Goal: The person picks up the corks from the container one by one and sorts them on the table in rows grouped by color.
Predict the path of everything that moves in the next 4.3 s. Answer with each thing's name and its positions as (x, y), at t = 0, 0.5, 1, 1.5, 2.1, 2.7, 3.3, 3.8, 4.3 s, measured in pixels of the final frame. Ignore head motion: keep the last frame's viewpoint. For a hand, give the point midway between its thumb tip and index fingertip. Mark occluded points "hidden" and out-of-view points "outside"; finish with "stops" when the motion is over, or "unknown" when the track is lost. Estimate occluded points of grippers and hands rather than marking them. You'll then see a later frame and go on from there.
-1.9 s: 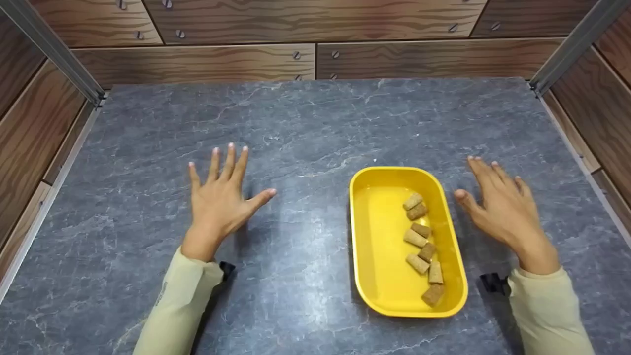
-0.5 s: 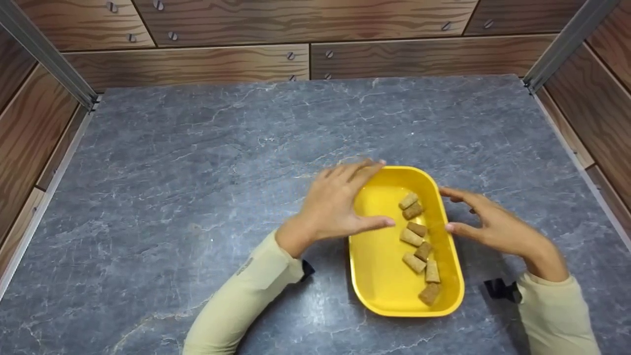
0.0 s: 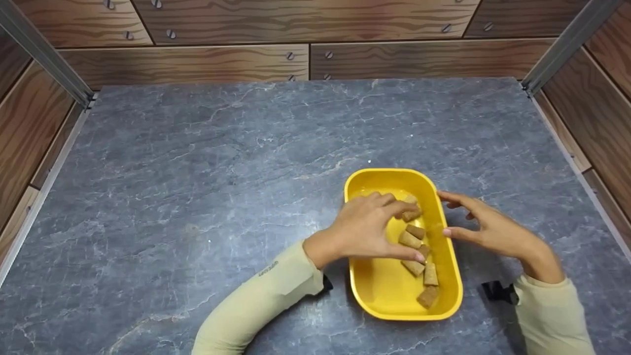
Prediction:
light tan cork: (413, 266) (413, 266) (413, 266) (414, 266) (415, 262) (391, 226) (328, 197) (313, 197) (312, 203)
left hand: (426, 235) (426, 260) (421, 267) (411, 264) (417, 263) (389, 229) (330, 202) (316, 203) (317, 207)

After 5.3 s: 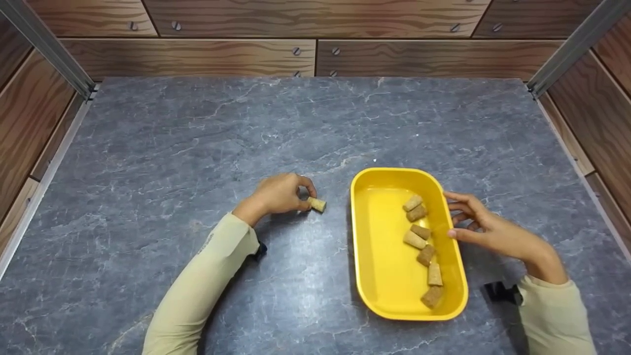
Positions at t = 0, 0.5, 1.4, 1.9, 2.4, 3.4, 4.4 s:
left hand: (323, 207) (325, 208) (325, 205) (324, 206) (324, 200) (389, 200) (424, 235)

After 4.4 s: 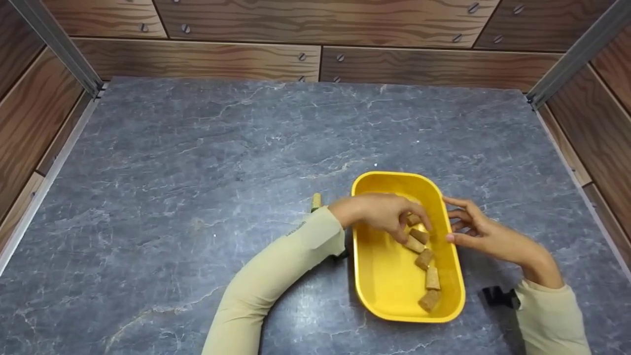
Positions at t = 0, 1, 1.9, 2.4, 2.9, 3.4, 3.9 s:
light tan cork: (414, 245) (414, 245) (412, 244) (410, 250) (408, 226) (381, 206) (325, 186)
left hand: (423, 239) (419, 248) (418, 246) (414, 251) (412, 231) (389, 212) (335, 193)

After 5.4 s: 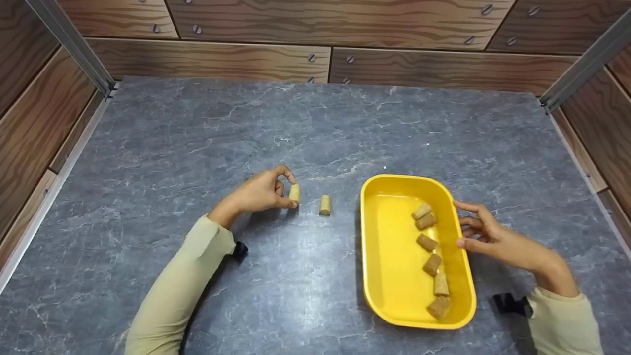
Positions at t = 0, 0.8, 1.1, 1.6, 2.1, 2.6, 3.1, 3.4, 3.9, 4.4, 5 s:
left hand: (306, 200) (308, 208) (308, 210) (307, 198) (324, 195) (370, 206) (414, 223) (430, 233) (447, 248) (440, 259) (439, 265)

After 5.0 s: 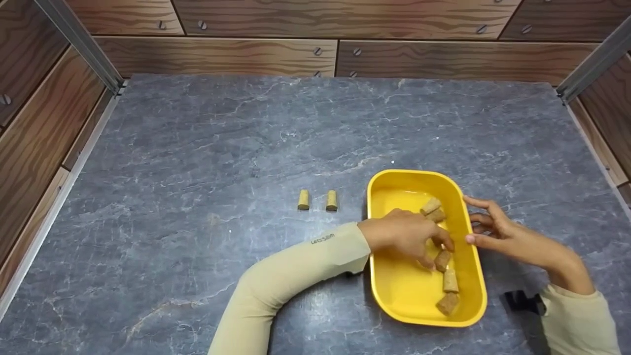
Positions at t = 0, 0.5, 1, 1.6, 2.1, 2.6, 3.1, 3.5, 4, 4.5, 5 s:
dark brown cork: (443, 260) (442, 260) (443, 257) (412, 227) (361, 213) (331, 226) (320, 236) (319, 241) (323, 244) stops
left hand: (449, 262) (446, 262) (446, 259) (417, 230) (369, 217) (339, 229) (328, 238) (328, 243) (331, 246) (336, 247) (344, 227)

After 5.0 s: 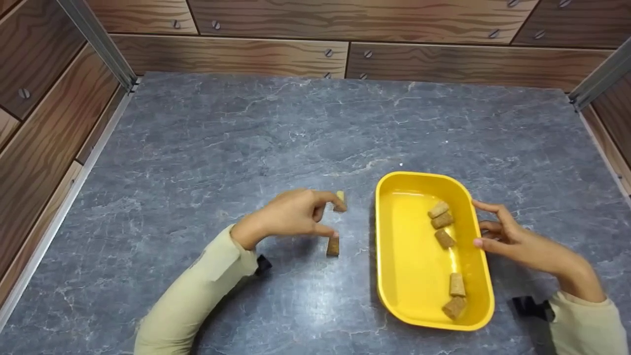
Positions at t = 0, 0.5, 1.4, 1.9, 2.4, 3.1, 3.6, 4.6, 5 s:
light tan cork: (456, 284) (456, 284) (456, 284) (456, 284) (456, 284) (458, 285) (458, 284) (420, 231) (357, 201)
left hand: (352, 227) (417, 241) (464, 277) (454, 283) (453, 286) (455, 289) (455, 289) (423, 237) (361, 209)

